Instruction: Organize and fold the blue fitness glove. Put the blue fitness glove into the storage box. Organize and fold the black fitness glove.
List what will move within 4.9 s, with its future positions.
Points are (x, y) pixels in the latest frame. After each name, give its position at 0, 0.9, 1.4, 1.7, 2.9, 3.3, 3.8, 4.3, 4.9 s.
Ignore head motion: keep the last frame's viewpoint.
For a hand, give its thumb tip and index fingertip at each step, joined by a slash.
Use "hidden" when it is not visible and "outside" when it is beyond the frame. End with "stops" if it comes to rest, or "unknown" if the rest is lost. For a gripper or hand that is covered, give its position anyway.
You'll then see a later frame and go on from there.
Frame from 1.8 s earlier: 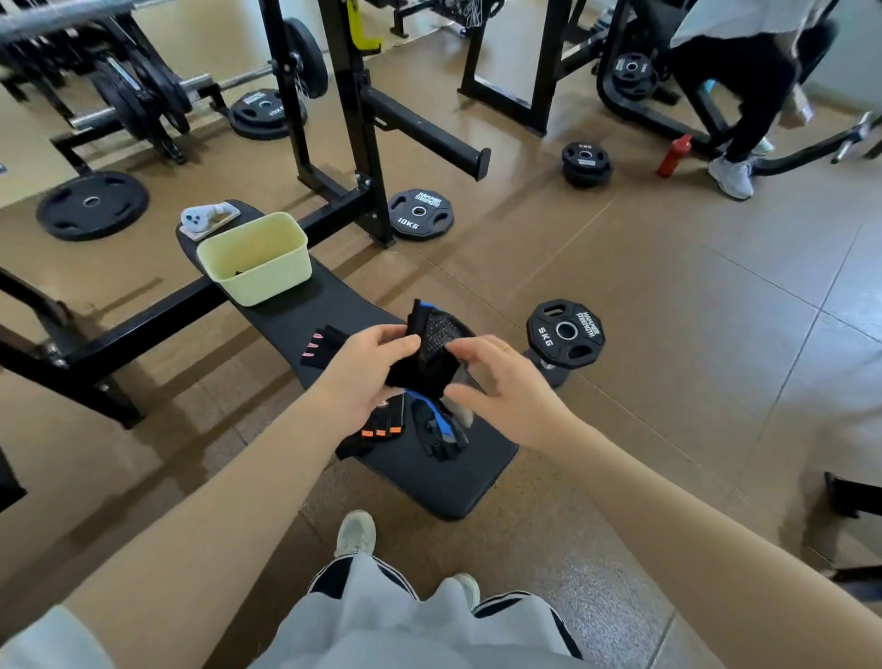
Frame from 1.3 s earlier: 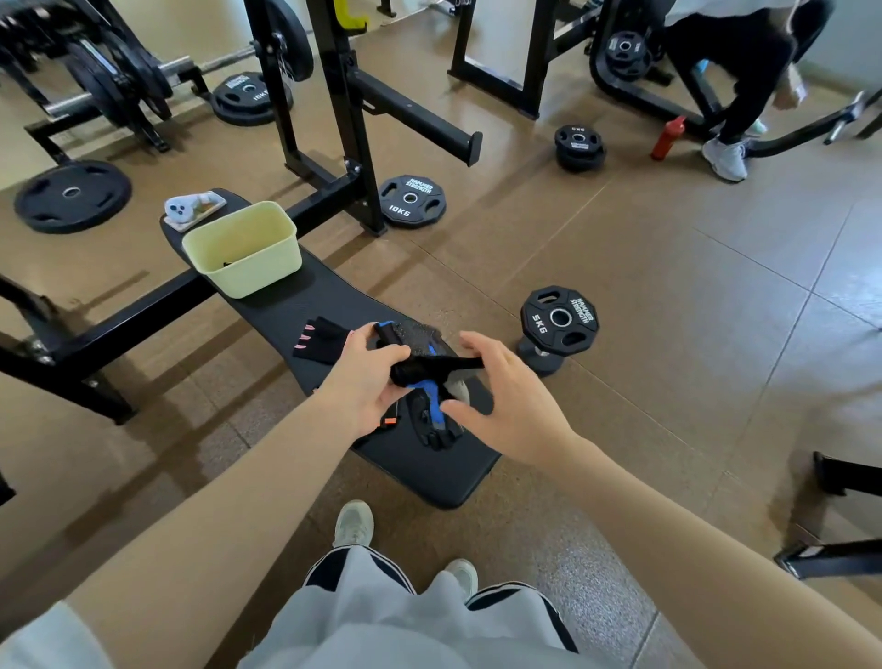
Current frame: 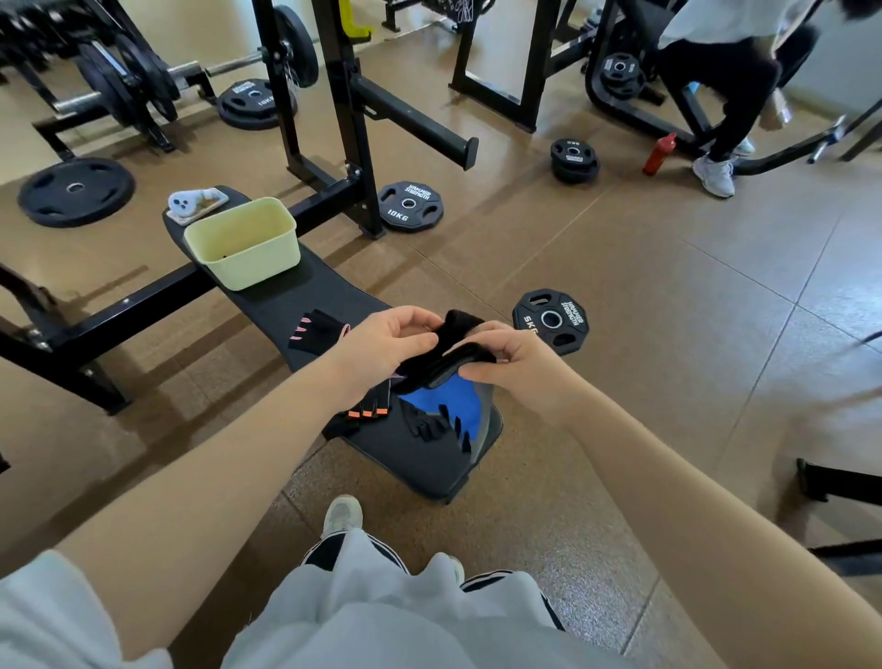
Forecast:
blue fitness gloves: (448, 390) (424, 392) (238, 333) (135, 274) (259, 249) (252, 239) stops
left hand: (436, 340)/(450, 330) (418, 355)/(409, 337) (185, 288)/(190, 277) (55, 236)/(76, 232) (233, 240)/(235, 238) (231, 227)/(236, 230) (291, 251)/(301, 262) (347, 357)/(353, 366) (361, 351)/(374, 357)
right hand: (459, 371)/(441, 351) (412, 322)/(424, 320) (233, 320)/(231, 312) (131, 247)/(138, 249) (271, 217)/(269, 219) (260, 213)/(260, 211) (305, 285)/(305, 293) (362, 391)/(365, 398) (374, 405)/(383, 409)

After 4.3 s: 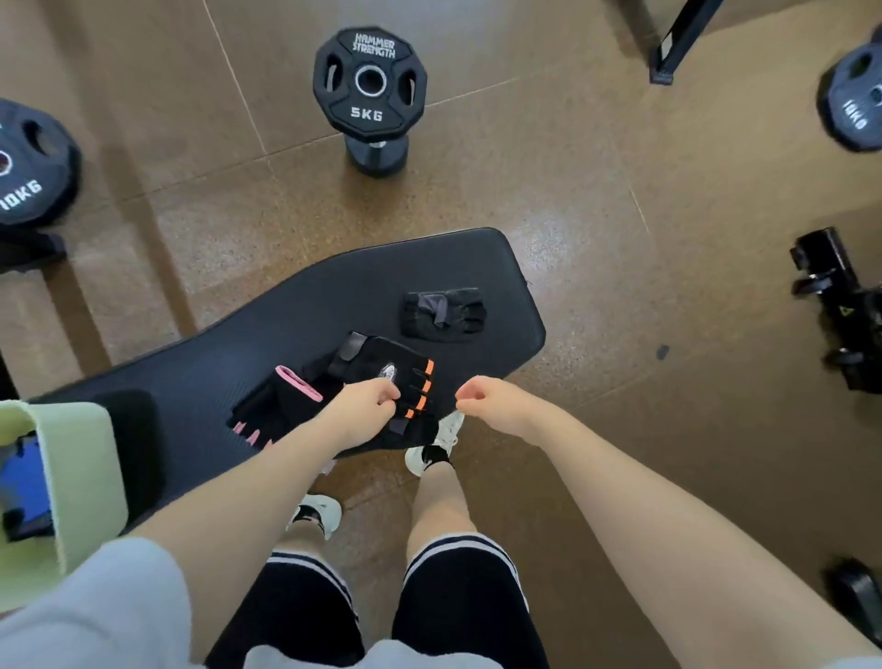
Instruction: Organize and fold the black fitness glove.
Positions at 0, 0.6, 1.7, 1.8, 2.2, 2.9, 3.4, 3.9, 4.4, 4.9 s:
black glove with orange fingertips: (389, 370) (381, 381) (458, 311) (460, 314) (441, 334) (384, 343) (417, 332) (404, 353) stops
black glove with orange fingertips: (365, 435) (365, 435) (365, 435) (365, 435) (353, 410) (315, 416) (305, 408) (299, 434) (372, 389) (402, 385)
black glove with pink trim: (274, 407) (274, 407) (274, 407) (274, 407) (274, 407) (268, 381) (273, 331) (273, 331) (325, 366) (333, 403)
black glove with pink loop trim: hidden hidden (358, 337) (351, 345) (339, 335) stops
left hand: (390, 402)/(398, 395) (345, 367)/(356, 353) (330, 315)/(312, 302) (321, 334)/(303, 320) (340, 437)/(324, 437) (280, 409)/(283, 411) (262, 400)/(281, 386) (255, 443)/(260, 424) (319, 374)/(340, 324) (320, 386)/(326, 358)
right hand: (462, 401)/(458, 397) (421, 375)/(425, 365) (409, 340)/(406, 300) (422, 349)/(408, 300) (425, 364)/(394, 326) (381, 359)/(358, 335) (413, 345)/(398, 321) (326, 400)/(320, 399) (385, 358)/(373, 350) (408, 360)/(399, 352)

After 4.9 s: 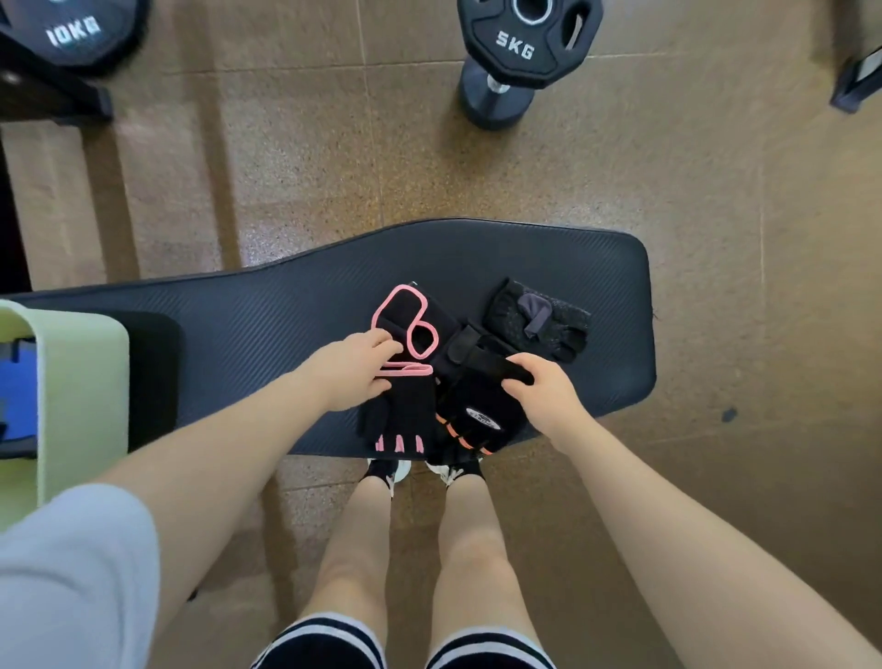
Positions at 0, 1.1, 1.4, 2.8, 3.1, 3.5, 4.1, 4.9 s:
black glove with orange fingertips: (462, 352) (462, 352) (462, 352) (462, 352) (462, 352) (462, 352) (496, 368) (468, 424)
black glove with orange fingertips: (484, 404) (508, 460) (518, 517) (394, 479) (382, 516) (428, 568) (467, 530) (491, 511)
gray and black fitness glove: hidden hidden hidden (436, 417) (410, 476) (415, 444) (416, 424) (416, 424)
black glove with pink trim: (400, 407) (351, 364) stops
left hand: (388, 380)/(399, 344) (495, 404)/(470, 374) (517, 501)/(471, 446) (385, 477)/(375, 469) (369, 512)/(357, 501) (401, 529)/(404, 525) (439, 489)/(444, 486) (454, 492)/(462, 469)
right hand: (506, 382)/(494, 366) (487, 449)/(485, 425) (555, 525)/(492, 494) (434, 405)/(428, 392) (416, 478)/(409, 467) (417, 440)/(405, 418) (477, 389)/(478, 371) (507, 480)/(479, 481)

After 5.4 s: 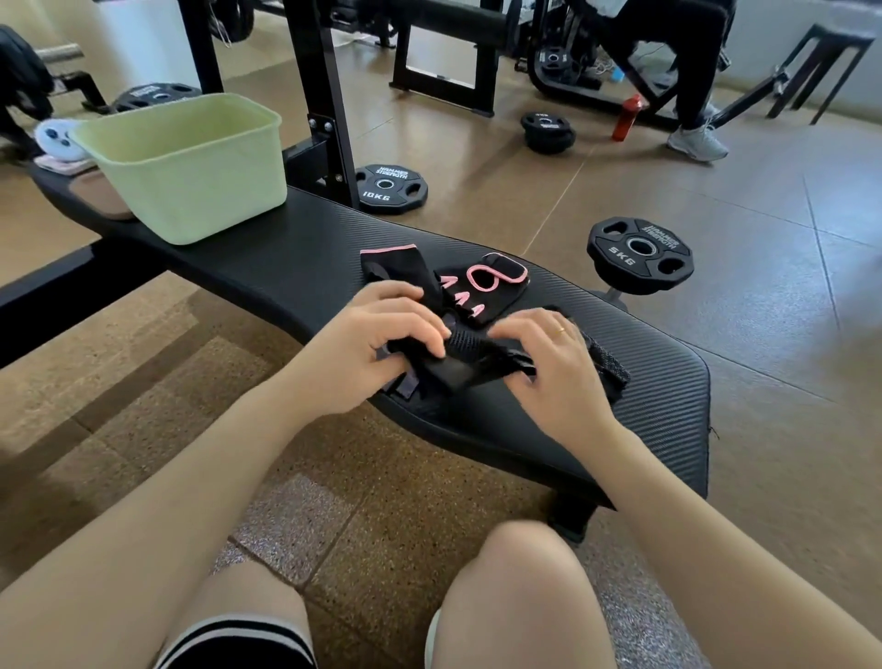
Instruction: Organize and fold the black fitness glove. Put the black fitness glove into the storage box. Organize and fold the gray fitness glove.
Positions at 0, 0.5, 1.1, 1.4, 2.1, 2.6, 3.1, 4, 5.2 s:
black glove with orange fingertips: (469, 355) (464, 384) (463, 371) (474, 278) outside (192, 137) (194, 152) (202, 154) (202, 154)
black glove with orange fingertips: (452, 370) (459, 402) (461, 391) (476, 288) outside (185, 132) (188, 148) (198, 152) (198, 152)
gray and black fitness glove: (604, 366) (604, 366) (604, 366) (604, 366) (604, 366) hidden hidden (555, 340) (569, 319)
gray and black fitness glove: (405, 386) (405, 386) (405, 386) (405, 386) (405, 386) hidden hidden (412, 300) (498, 304)
left hand: (411, 354)/(446, 357) (416, 384)/(429, 374) (395, 313)/(409, 305) (386, 226)/(395, 226) outside (117, 106)/(123, 126) (157, 152)/(165, 167) (422, 216)/(439, 229) (487, 232)/(479, 235)
right hand: (504, 359)/(488, 322) (501, 429)/(497, 400) (500, 335)/(497, 342) (506, 212)/(507, 229) outside (224, 97)/(231, 110) (221, 108)/(220, 112) (579, 272)/(580, 291) (569, 247)/(568, 249)

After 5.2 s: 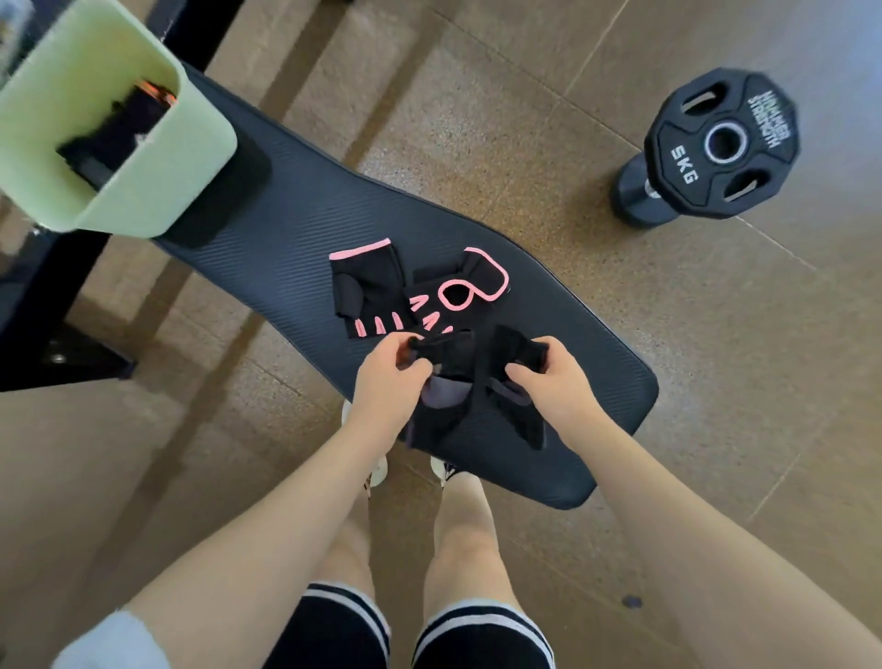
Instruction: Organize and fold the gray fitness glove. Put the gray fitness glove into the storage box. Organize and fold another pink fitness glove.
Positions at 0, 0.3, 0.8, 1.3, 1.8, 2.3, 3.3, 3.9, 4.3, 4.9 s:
gray and black fitness glove: (515, 382) (549, 348) (417, 374) (452, 360) (380, 408) (85, 182) (120, 146) stops
gray and black fitness glove: (442, 386) (460, 373) (393, 376) (428, 360) (370, 420) (85, 192) (119, 151) stops
black glove with pink trim: (369, 288) (369, 288) (369, 288) (369, 288) (369, 288) (369, 288) (369, 288) (374, 287) (389, 309) (297, 373)
black glove with pink loop trim: (459, 291) (459, 291) (459, 291) (459, 291) (459, 291) (459, 291) (459, 291) (459, 291) (451, 300) (429, 442)
left hand: (423, 359)/(423, 339) (436, 337)/(424, 308) (402, 387)/(443, 362) (408, 350)/(402, 278) (335, 357)/(330, 262) outside (129, 151)/(156, 146) (343, 261)/(345, 236) (379, 297)/(356, 269) (247, 385)/(255, 332)
right hand: (510, 363)/(516, 350) (540, 351)/(551, 319) (420, 404)/(423, 337) (488, 389)/(468, 327) (385, 340)/(342, 328) (135, 147)/(130, 133) (279, 166)/(278, 174) (503, 294)/(502, 277) (474, 292)/(495, 274) (469, 434)/(438, 405)

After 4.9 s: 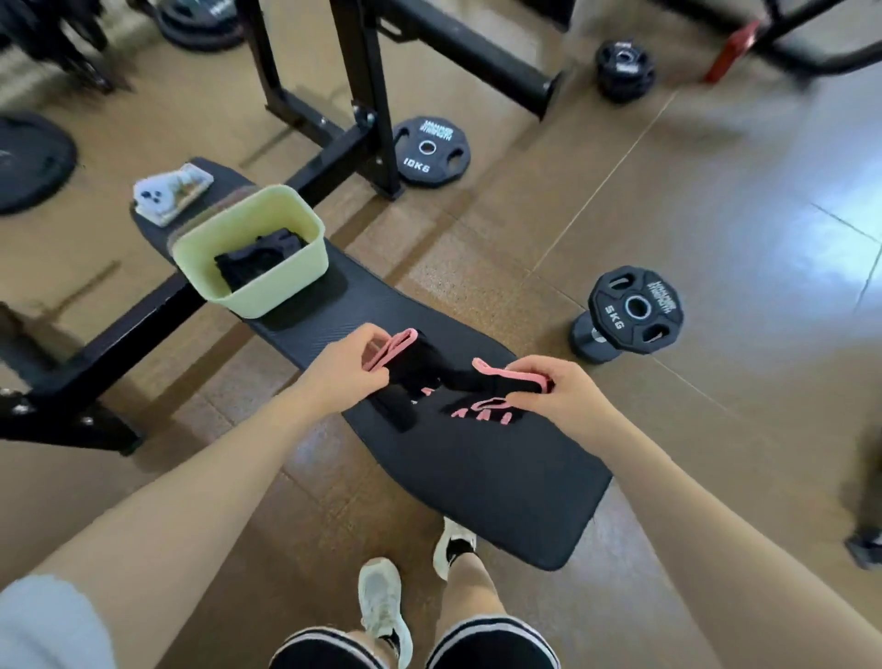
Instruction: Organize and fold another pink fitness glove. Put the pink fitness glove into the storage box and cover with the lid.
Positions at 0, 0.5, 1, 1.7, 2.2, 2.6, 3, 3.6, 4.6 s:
black glove with pink trim: (407, 372) (393, 437) (402, 538) (413, 320) (265, 277) (257, 263) (269, 274) (271, 285) (271, 285)
black glove with pink loop trim: (496, 390) outside outside (415, 305) (188, 207) (182, 183) (215, 192) (188, 174) (188, 174)
brown box lid: (207, 215) (207, 215) (207, 215) (207, 215) (207, 215) (207, 215) (207, 215) (225, 225) (204, 194)
left hand: (387, 370)/(393, 344) (368, 423)/(360, 421) (382, 488)/(392, 487) (369, 276)/(368, 255) (189, 228)/(209, 242) (196, 237)/(199, 244) (177, 222)/(186, 222) (209, 270)/(205, 289) (144, 227)/(141, 223)
right hand: (511, 399)/(497, 378) (412, 489)/(390, 466) (400, 487)/(419, 446) (480, 317)/(467, 295) (274, 229)/(272, 228) (257, 209)/(253, 209) (267, 226)/(281, 221) (231, 223)/(219, 213) (269, 174)/(286, 180)

